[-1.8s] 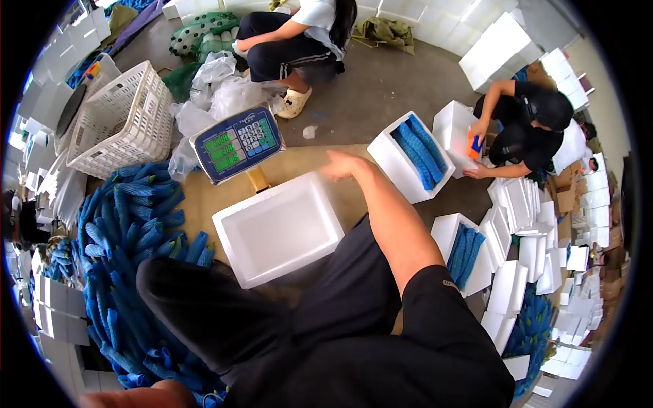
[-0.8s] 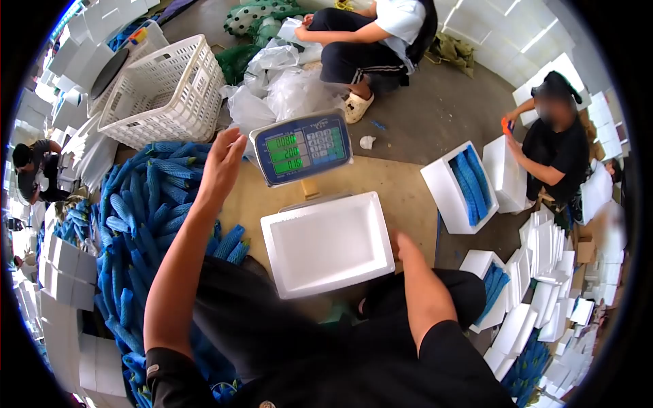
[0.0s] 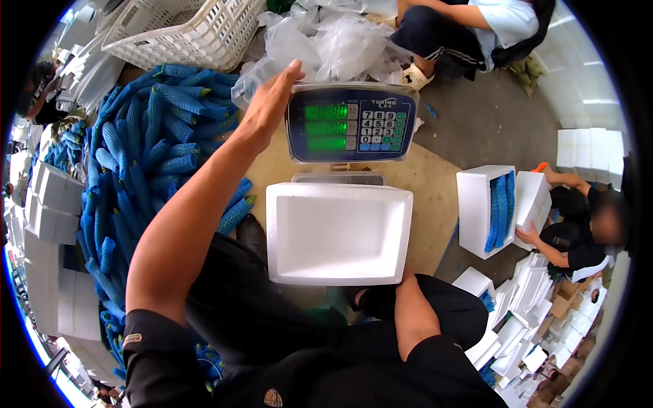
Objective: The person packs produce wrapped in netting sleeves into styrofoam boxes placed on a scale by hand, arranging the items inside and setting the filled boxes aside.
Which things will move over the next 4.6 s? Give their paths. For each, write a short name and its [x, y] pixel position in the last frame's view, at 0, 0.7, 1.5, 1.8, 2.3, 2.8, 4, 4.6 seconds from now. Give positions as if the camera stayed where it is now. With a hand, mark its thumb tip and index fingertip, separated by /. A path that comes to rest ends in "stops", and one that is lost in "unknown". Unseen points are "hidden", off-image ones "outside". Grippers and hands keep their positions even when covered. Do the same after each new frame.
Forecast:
white styrofoam box: [339, 234] [339, 234] [277, 192] [287, 191] [287, 191] [287, 191] [287, 191] [291, 194]
digital platform scale: [352, 123] [227, 102] [211, 94] stops
left hand: [293, 62]/[302, 77] [154, 82]/[173, 92] [112, 147]/[127, 131] [138, 241]/[149, 223] [164, 265]/[171, 242] [171, 287]/[172, 263] [189, 211]/[169, 190] [216, 217]/[198, 208]
right hand: [381, 228]/[367, 231] [344, 187]/[335, 193] [334, 185]/[355, 166] [378, 164]/[401, 145] [467, 274]/[463, 259] unknown

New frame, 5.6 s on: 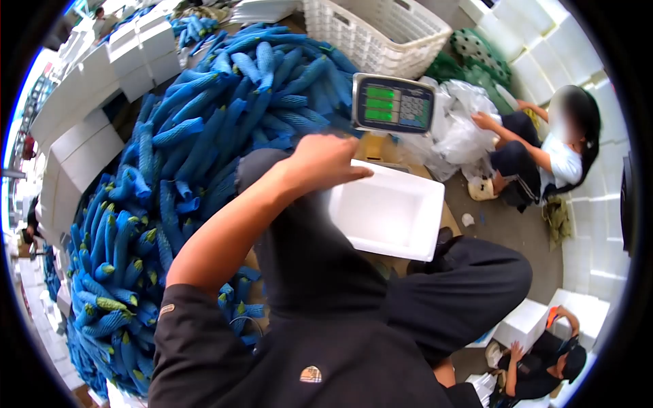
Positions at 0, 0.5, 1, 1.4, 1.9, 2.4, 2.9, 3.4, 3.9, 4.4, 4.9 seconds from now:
white styrofoam box: [388, 211] [388, 211] [391, 198] [391, 194] [389, 203] [389, 223] [389, 223] [389, 223] [381, 204] stops
ice pack in white plastic bag: hidden hidden [440, 126] [428, 122] [469, 118] [489, 153] [495, 179] [447, 187] [382, 232] [376, 220] [376, 217]
left hand: [366, 176]/[348, 153] [247, 144]/[250, 141] [387, 176]/[398, 155] [389, 156]/[396, 139] [379, 175]/[384, 151] [435, 203]/[422, 161] [470, 207]/[470, 179] [437, 216]/[430, 204] [331, 196]/[327, 188] [361, 170]/[341, 148] [190, 140]/[184, 117]

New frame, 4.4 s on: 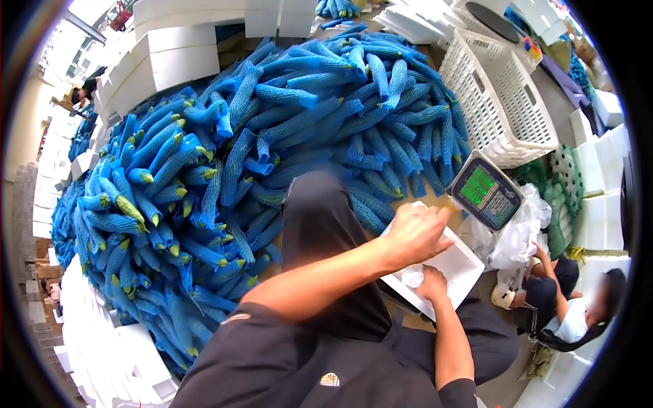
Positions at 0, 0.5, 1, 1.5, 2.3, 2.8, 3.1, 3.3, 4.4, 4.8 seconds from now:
gourd in blue netting: [286, 97] [286, 94] [348, 111] [443, 252] [416, 258] [430, 250] stops
gourd in blue netting: hidden hidden hidden [314, 115] [300, 123] [337, 108] [548, 211] [508, 235] [449, 248] [434, 251]
gourd in blue netting: hidden hidden hidden hidden [300, 107] [351, 102] [547, 202] [506, 188] [462, 214] [426, 256]
left hand: [444, 244]/[439, 214] [296, 110]/[303, 87] [362, 93]/[368, 86] [298, 133]/[289, 110] [280, 137]/[279, 120] [300, 141]/[305, 113] [495, 240]/[501, 202] [488, 214]/[485, 205] [449, 243]/[444, 238] [396, 143]/[400, 136]
right hand: [411, 285]/[425, 265] [424, 284]/[430, 262] [390, 166]/[407, 116] [438, 279]/[449, 269] [418, 268]/[427, 249] [416, 238]/[421, 218] [552, 221]/[536, 190] [492, 248]/[504, 235] [453, 232]/[433, 226] [422, 272]/[429, 257]

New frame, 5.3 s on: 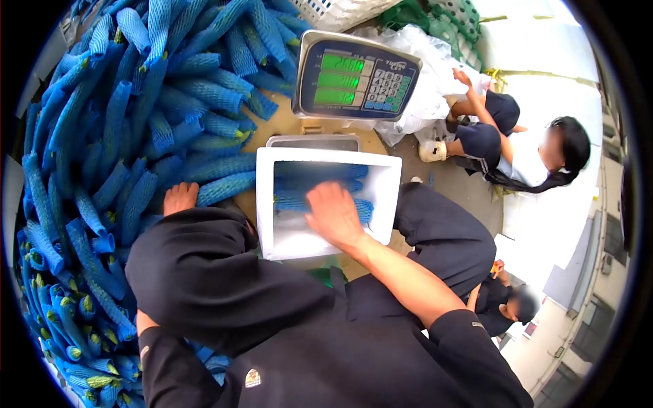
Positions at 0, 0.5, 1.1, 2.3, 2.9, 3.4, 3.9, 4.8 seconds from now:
gourd in blue netting: [324, 207] [358, 227] hidden hidden hidden hidden hidden hidden
gourd in blue netting: [222, 189] [160, 198] [330, 190] [307, 208] hidden hidden hidden hidden
gourd in blue netting: [219, 168] [219, 168] [221, 168] [323, 187] [322, 190] hidden hidden hidden
gourd in blue netting: hidden hidden hidden hidden [132, 208] [148, 183] [284, 178] [343, 191]
left hand: [198, 198]/[191, 189] [99, 237]/[98, 207] [210, 188]/[202, 167] [170, 196]/[167, 185] [153, 227]/[131, 217] [157, 211]/[144, 203] [90, 227]/[70, 242] [95, 196]/[87, 203]
right hand: [315, 209]/[315, 200] [274, 247]/[269, 192] [330, 201]/[326, 175] [345, 207]/[344, 178] [319, 199]/[317, 172] [267, 209]/[261, 183] [273, 200]/[280, 171] [317, 232]/[318, 215]

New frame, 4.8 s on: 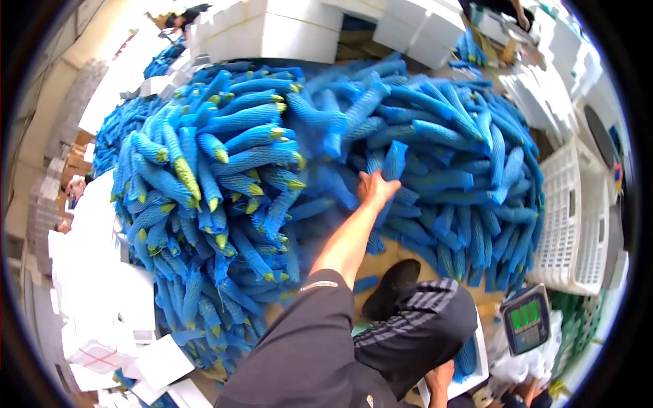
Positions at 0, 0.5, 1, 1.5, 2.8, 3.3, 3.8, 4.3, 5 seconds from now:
gourd in blue netting: [374, 189] [514, 257] [501, 348] [438, 369] hidden hidden hidden hidden hidden
gourd in blue netting: [393, 168] [437, 316] [485, 356] [493, 362] [442, 361] [443, 374] stops
gourd in blue netting: hidden hidden hidden hidden [348, 234] [340, 223] [357, 231] [515, 288] [455, 357]
left hand: [396, 184]/[378, 171] [416, 354]/[432, 311] [490, 355]/[494, 336] [493, 359]/[491, 345] [320, 231]/[310, 219] [324, 219]/[319, 201] [379, 211]/[372, 202] [379, 225]/[382, 204] [363, 245]/[369, 230]
right hand: [428, 362]/[438, 356] [508, 344]/[512, 306] [482, 369]/[501, 361] [422, 370]/[435, 359] [427, 368]/[455, 354] [435, 381]/[455, 369] [471, 312]/[488, 286] [502, 313]/[527, 296] [453, 354]/[462, 349]

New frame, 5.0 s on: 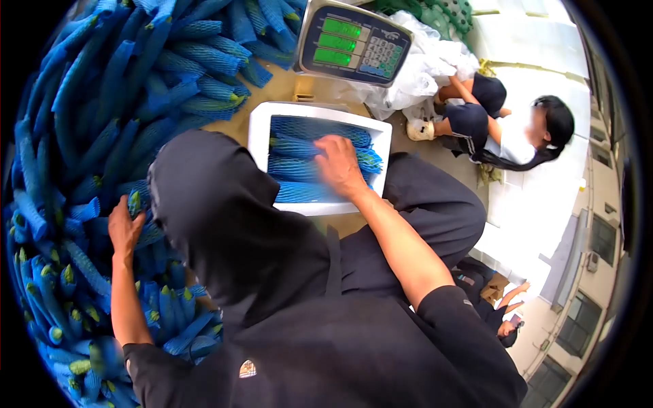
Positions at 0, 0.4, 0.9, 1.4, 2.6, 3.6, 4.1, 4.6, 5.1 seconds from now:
gourd in blue netting: [326, 155] [330, 165] [341, 200] hidden hidden hidden hidden hidden hidden
gourd in blue netting: [135, 202] [64, 270] [410, 98] [328, 140] [343, 150] [343, 150] [340, 152] [327, 145] [344, 145]
gourd in blue netting: hidden hidden hidden hidden [184, 309] [353, 150] [314, 160] [291, 156] [287, 162]
left hand: [139, 211]/[126, 198] [27, 266]/[46, 203] [148, 173]/[127, 159] [157, 228]/[147, 214] outside/[205, 275] [371, 160]/[355, 148] [331, 148]/[317, 151] [304, 138]/[296, 141] [300, 149]/[290, 149]
right hand: [320, 158]/[318, 144] [257, 163]/[248, 125] [500, 101]/[472, 37] [315, 159]/[318, 124] [348, 328]/[355, 234] [394, 195]/[399, 155] [346, 163]/[356, 138] [338, 151]/[344, 135] [361, 171]/[360, 163]

